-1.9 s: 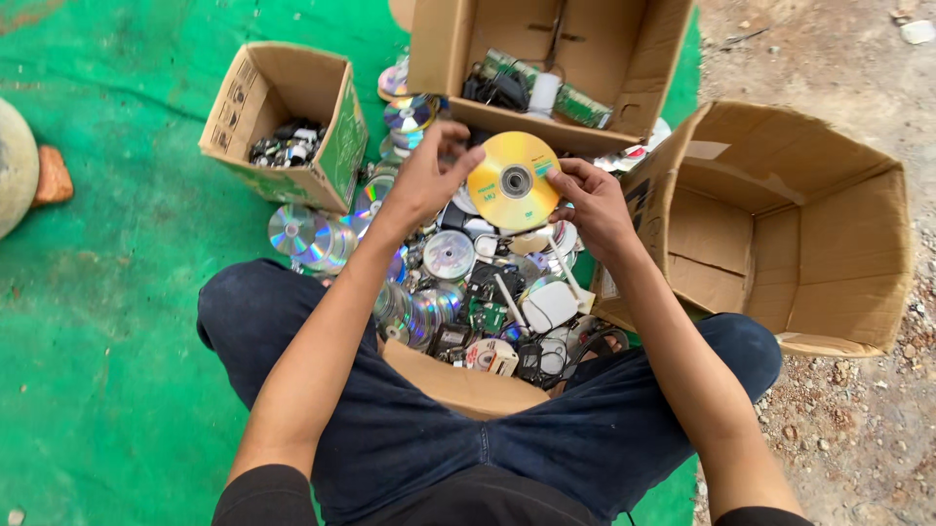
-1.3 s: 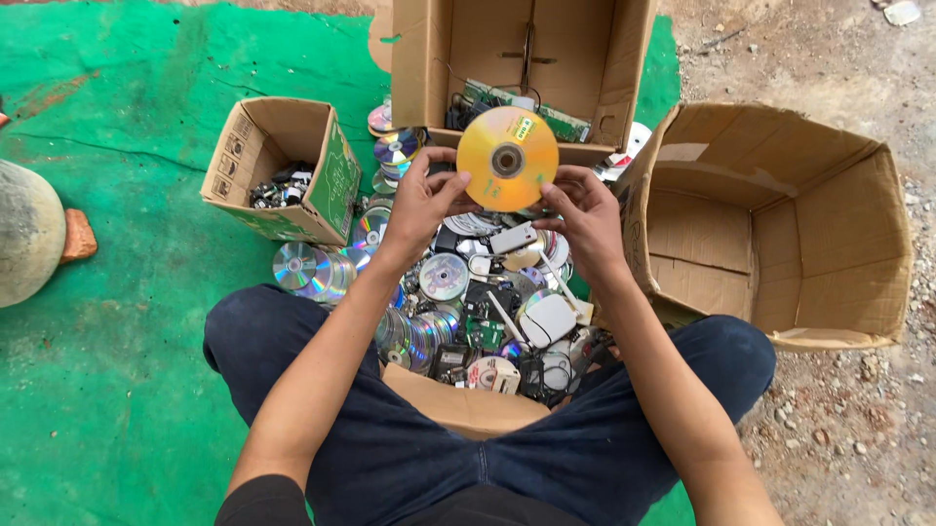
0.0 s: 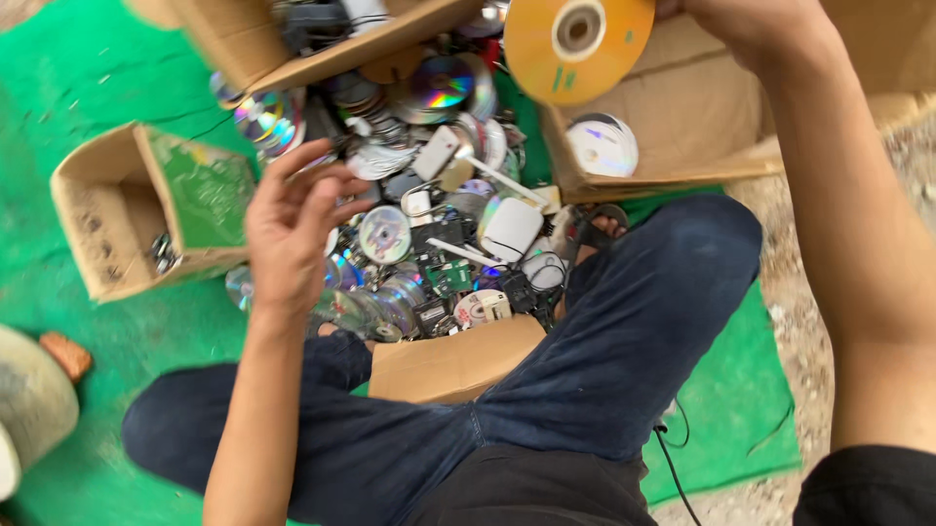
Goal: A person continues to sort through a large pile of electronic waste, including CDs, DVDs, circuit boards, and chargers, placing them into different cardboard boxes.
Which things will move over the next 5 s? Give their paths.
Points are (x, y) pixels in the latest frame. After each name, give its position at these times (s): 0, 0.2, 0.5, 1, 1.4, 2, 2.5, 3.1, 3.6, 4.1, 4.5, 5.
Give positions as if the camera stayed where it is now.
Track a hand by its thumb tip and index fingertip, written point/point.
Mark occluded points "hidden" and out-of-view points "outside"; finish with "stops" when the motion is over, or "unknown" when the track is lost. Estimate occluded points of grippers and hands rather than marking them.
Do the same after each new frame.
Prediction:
movie DVD with printed characters: (385, 234) (385, 234) (385, 234) (385, 234) (385, 234) (337, 223) (310, 175) (315, 189) (286, 179) (302, 221) (315, 197) (613, 48)
left hand: (334, 190)/(326, 153) (341, 169)/(335, 147) (342, 167)/(338, 151) (255, 154)/(251, 138) (134, 225)/(142, 203) (150, 235)/(155, 219) (290, 226)/(290, 208) (275, 226)/(280, 206) (264, 231)/(247, 220) (229, 241)/(214, 237) (266, 225)/(255, 208) (366, 192)/(364, 163)

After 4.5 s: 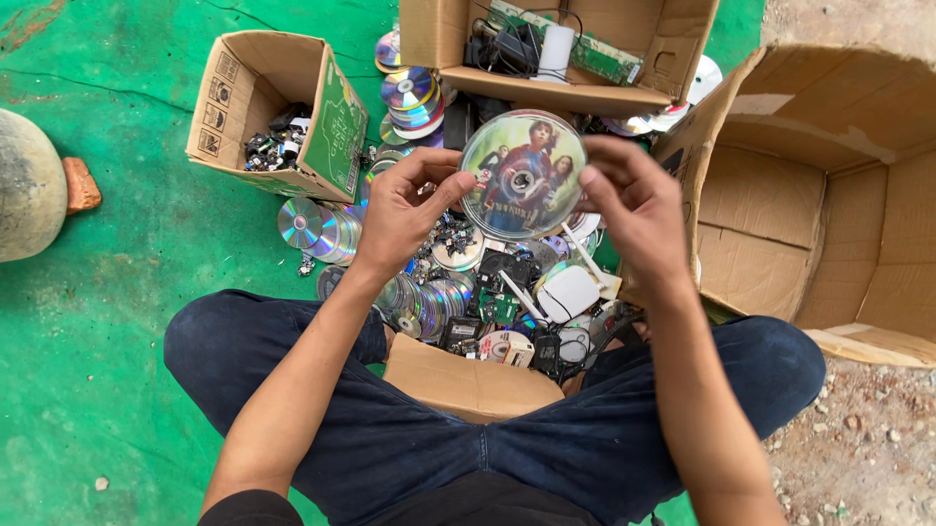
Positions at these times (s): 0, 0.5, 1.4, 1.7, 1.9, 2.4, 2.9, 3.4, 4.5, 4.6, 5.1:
movie DVD with printed characters: (522, 178) (779, 196) (694, 271) stops
blue and white D-Link CD: (456, 245) (456, 245) (456, 245) (456, 245) (456, 245) (460, 245) (463, 245) (489, 193) (511, 158) (513, 158) (516, 170)
left hand: (472, 178)/(470, 160) (547, 196)/(547, 174) (518, 157)/(515, 139) (447, 137)/(451, 114) (399, 139)/(405, 111) (349, 133)/(360, 103) (359, 137)/(372, 111) (406, 150)/(410, 139) (460, 166)/(461, 151) (459, 166)/(461, 152) (453, 162)/(459, 129)
right hand: (583, 171)/(582, 137) (808, 189)/(807, 175) (733, 148)/(726, 140) (526, 228)/(516, 224) (480, 254)/(481, 251) (466, 258)/(494, 231) (476, 240)/(485, 245) (526, 198)/(532, 204) (560, 184)/(562, 176) (563, 181)/(565, 174) (583, 180)/(590, 140)

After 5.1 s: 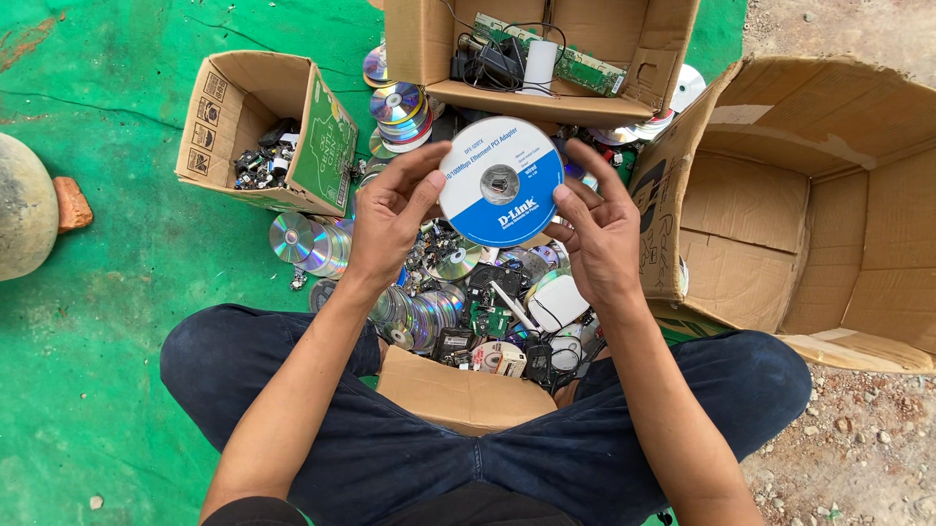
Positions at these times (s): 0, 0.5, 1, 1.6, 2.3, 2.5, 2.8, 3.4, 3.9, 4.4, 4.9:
blue and white D-Link CD: (500, 183) (509, 186) (730, 239) (658, 274) hidden hidden hidden hidden hidden hidden hidden
small black optical drive component: hidden hidden hidden hidden hidden hidden hidden (489, 221) (495, 217) (505, 212) (512, 208)
left hand: (437, 176)/(442, 144) (457, 185)/(457, 153) (475, 214)/(475, 189) (493, 207)/(486, 188) (361, 187)/(368, 170) (345, 187)/(357, 172) (362, 192)/(375, 177) (471, 218)/(476, 209) (475, 218)/(479, 206) (486, 222)/(487, 203) (496, 215)/(502, 196)
right hand: (566, 192)/(573, 151) (569, 183)/(571, 163) (753, 214)/(750, 208) (685, 232)/(681, 214) (453, 251)/(445, 237) (452, 261)/(444, 246) (438, 257)/(445, 238) (510, 239)/(509, 210) (522, 227)/(521, 214) (534, 217)/(532, 208) (553, 211)/(547, 199)

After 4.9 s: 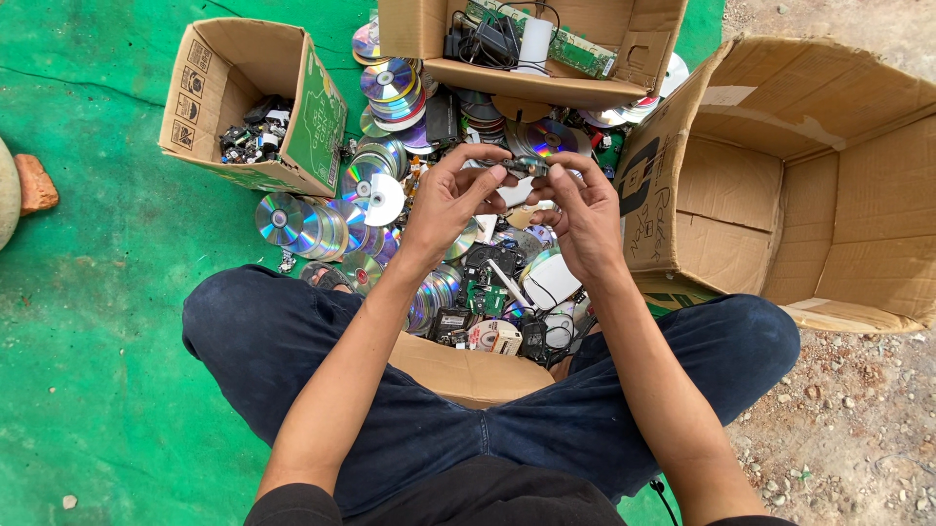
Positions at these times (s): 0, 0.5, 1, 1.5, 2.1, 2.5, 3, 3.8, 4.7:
small black optical drive component: (518, 167) (526, 170) (524, 170) (511, 169) (503, 168) (374, 137) (253, 129) hidden hidden
left hand: (503, 171)/(508, 153) (510, 174)/(506, 139) (508, 176)/(502, 141) (499, 176)/(493, 144) (489, 177)/(481, 147) (337, 149)/(331, 144) (331, 146)/(346, 147) (361, 133)/(357, 133) (409, 131)/(403, 131)
right hand: (557, 171)/(550, 160) (555, 176)/(555, 158) (550, 174)/(557, 150) (532, 184)/(540, 156) (522, 181)/(531, 153) (381, 136)/(383, 113) (263, 125)/(251, 122) (457, 200)/(449, 197) (451, 177)/(469, 147)

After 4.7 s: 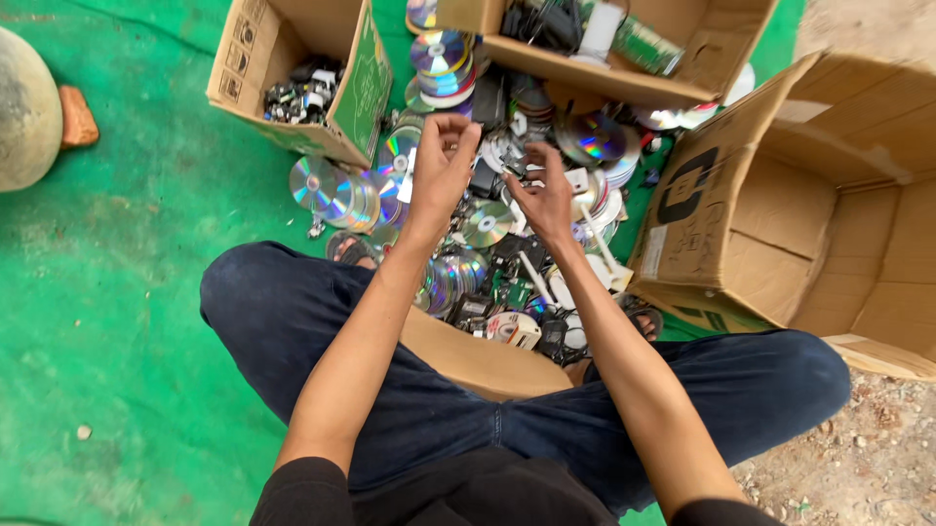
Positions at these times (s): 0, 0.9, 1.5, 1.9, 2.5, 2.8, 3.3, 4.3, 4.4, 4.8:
small electronic module with circuit board: (505, 155) (561, 164) (563, 158) (563, 164) (566, 161) (564, 163) (557, 156) (315, 86) hidden hidden
left hand: (478, 126)/(470, 124) (544, 158)/(541, 153) (546, 162)/(541, 148) (545, 157)/(548, 140) (545, 160)/(546, 142) (544, 161)/(544, 144) (535, 161)/(536, 144) (420, 127)/(426, 129) (408, 121)/(418, 125) (416, 123)/(413, 120)
right hand: (507, 175)/(530, 146) (589, 171)/(578, 162) (590, 168)/(589, 153) (594, 167)/(598, 143) (592, 168)/(596, 151) (590, 169)/(594, 153) (582, 164)/(584, 147) (321, 81)/(318, 88) (319, 83)/(317, 87) (433, 107)/(419, 96)

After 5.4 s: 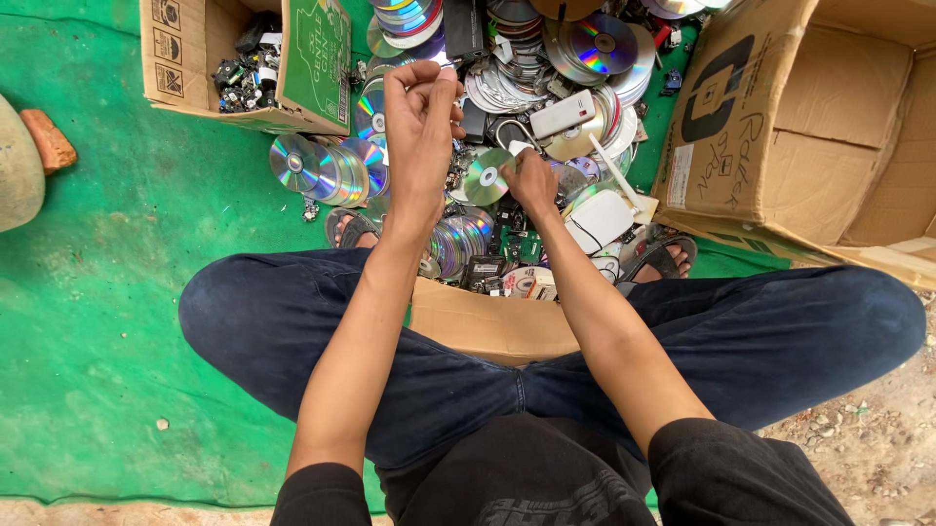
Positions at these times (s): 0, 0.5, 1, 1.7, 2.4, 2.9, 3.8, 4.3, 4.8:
white CD with printed buildings: (488, 177) (544, 129) (624, 88) (584, 91) (693, 113) (753, 158) hidden hidden hidden
left hand: (445, 75)/(438, 76) (496, 157)/(510, 91) (538, 111)/(540, 104) (512, 86)/(516, 70) (551, 123)/(557, 84) (518, 128)/(507, 106) (506, 94)/(501, 64) (385, 126)/(394, 85) (286, 136)/(304, 100)
right hand: (499, 167)/(516, 166) (583, 131)/(602, 91) (711, 97)/(695, 59) (660, 96)/(647, 92) (769, 79)/(768, 48) (786, 138)/(778, 128) unknown

